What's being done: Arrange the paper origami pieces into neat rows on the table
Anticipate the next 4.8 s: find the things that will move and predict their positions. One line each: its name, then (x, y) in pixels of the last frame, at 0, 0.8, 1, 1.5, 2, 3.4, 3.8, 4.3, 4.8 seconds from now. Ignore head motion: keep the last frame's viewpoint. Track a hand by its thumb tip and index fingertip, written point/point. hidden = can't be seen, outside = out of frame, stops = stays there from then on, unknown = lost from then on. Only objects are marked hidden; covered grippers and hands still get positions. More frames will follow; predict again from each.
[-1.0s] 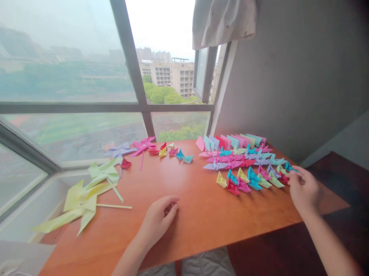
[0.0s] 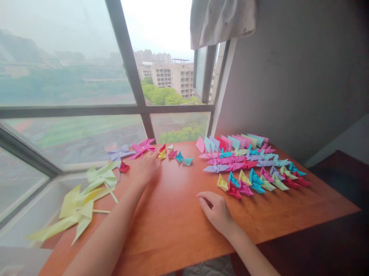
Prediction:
yellow paper boat: (162, 155) (170, 173) (186, 194) (201, 202) (234, 205) stops
light blue paper boat: (188, 162) (188, 162) (188, 162) (188, 162) (188, 162) (188, 162) (188, 162) (189, 163) (182, 198)
left hand: (159, 158)/(161, 157) (160, 173)/(164, 173) (174, 188)/(178, 190) (178, 193)/(183, 185) (178, 192)/(181, 187) (177, 191)/(181, 187) (177, 173)/(181, 168) (183, 164)/(186, 164) (172, 196)/(174, 199)
right hand: (202, 200)/(196, 199) (202, 200)/(196, 197) (201, 202)/(197, 192) (211, 211)/(207, 211) (242, 218)/(238, 213) (232, 224)/(227, 215) (197, 216)/(192, 215) (200, 211)/(193, 210) (193, 205)/(191, 197)

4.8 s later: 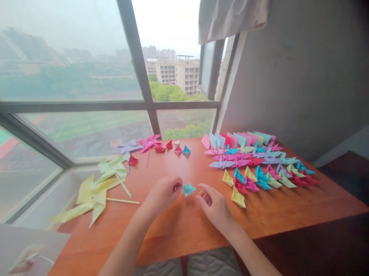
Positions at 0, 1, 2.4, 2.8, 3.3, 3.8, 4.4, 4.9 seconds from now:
light blue paper boat: (189, 189) (253, 198) (251, 195) stops
red paper boat: (133, 160) (133, 160) hidden (163, 173) (187, 197) (182, 200) (273, 189) (264, 194)
left hand: (179, 188)/(181, 190) (177, 209)/(180, 209) unknown
right hand: (200, 197)/(197, 189) (259, 207)/(260, 209) (190, 202)/(185, 201) (192, 197)/(188, 190) (197, 193)/(193, 187) (192, 201)/(188, 201) (282, 197)/(278, 194) (271, 201)/(269, 200)

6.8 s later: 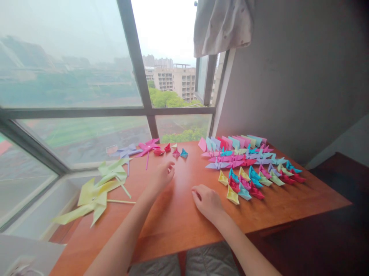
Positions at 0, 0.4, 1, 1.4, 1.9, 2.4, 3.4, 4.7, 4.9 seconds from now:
pink paper boat: (176, 154) (178, 153) (181, 175) (186, 198) (194, 195) (275, 192) (266, 190) stops
left hand: (173, 169)/(176, 166) (177, 156)/(177, 154) (172, 175)/(175, 177) (177, 197)/(181, 197) (177, 202)/(181, 199) (179, 204)/(182, 203) (178, 204)/(182, 203) (181, 162)/(181, 158) (187, 157)/(185, 156)
right hand: (196, 193)/(192, 193) (194, 195)/(194, 199) (199, 190)/(197, 183) (194, 197)/(190, 195) (204, 197)/(201, 200) (286, 198)/(284, 195) (273, 195)/(273, 192) (191, 192)/(187, 194) (191, 191)/(186, 194)

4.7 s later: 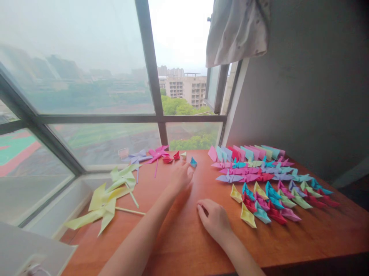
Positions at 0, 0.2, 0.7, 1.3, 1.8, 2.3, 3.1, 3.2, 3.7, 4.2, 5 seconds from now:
blue paper boat: (193, 163) (195, 163) (191, 171) (194, 204) (193, 207) (193, 209) (260, 206) (289, 204) (303, 212) stops
left hand: (191, 172)/(191, 167) (197, 166)/(195, 165) (186, 175)/(189, 176) (186, 206)/(192, 202) (186, 208)/(192, 205) (187, 211)/(195, 208) (192, 208)/(195, 207) stops
right hand: (201, 206)/(196, 208) (201, 205)/(196, 207) (206, 199)/(201, 197) (204, 203)/(199, 199) (201, 206)/(196, 205) (199, 209)/(195, 209) (273, 218)/(268, 214) (301, 217)/(298, 213) (317, 226)/(316, 223) (314, 221)/(311, 217) (262, 201)/(256, 196)

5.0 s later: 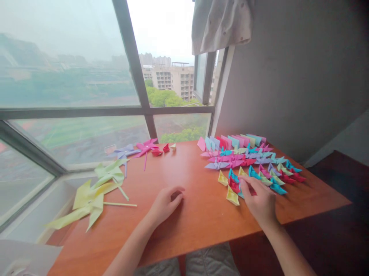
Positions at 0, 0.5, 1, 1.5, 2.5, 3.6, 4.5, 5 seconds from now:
red paper boat: (157, 153) (157, 153) (161, 152) (156, 152) (188, 182) (290, 189) stops
left hand: (182, 195)/(186, 193) (164, 170)/(166, 166) (161, 152)/(162, 150) (160, 153)/(160, 151) (172, 181)/(173, 179) (174, 186)/(178, 180) (175, 189)/(179, 181) (164, 174)/(169, 167)
right hand: (244, 183)/(240, 179) (189, 194)/(185, 195) (190, 192)/(186, 193) (191, 192)/(185, 193) (199, 188)/(195, 189) (300, 195)/(299, 192) (275, 184)/(273, 178) (189, 195)/(184, 190)

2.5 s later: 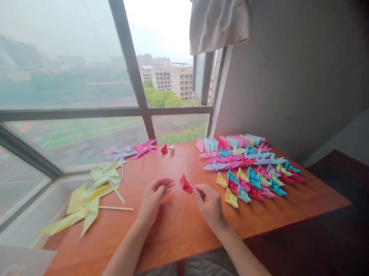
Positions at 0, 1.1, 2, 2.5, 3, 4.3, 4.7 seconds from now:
red paper boat: (186, 185) (290, 190) stops
red paper boat: (164, 150) (164, 150) (164, 150) (164, 150) (164, 150) (181, 196) (216, 195)
left hand: (169, 184)/(170, 182) (171, 189)/(175, 183) (172, 192)/(176, 184) (162, 176)/(167, 169) (165, 149)/(163, 147) (171, 197)/(177, 197) (164, 198)/(171, 192)
right hand: (196, 191)/(193, 192) (300, 197)/(299, 194) (275, 186)/(272, 180) (187, 198)/(182, 193) (188, 197)/(183, 196) (190, 193)/(187, 194) (229, 199)/(224, 199)

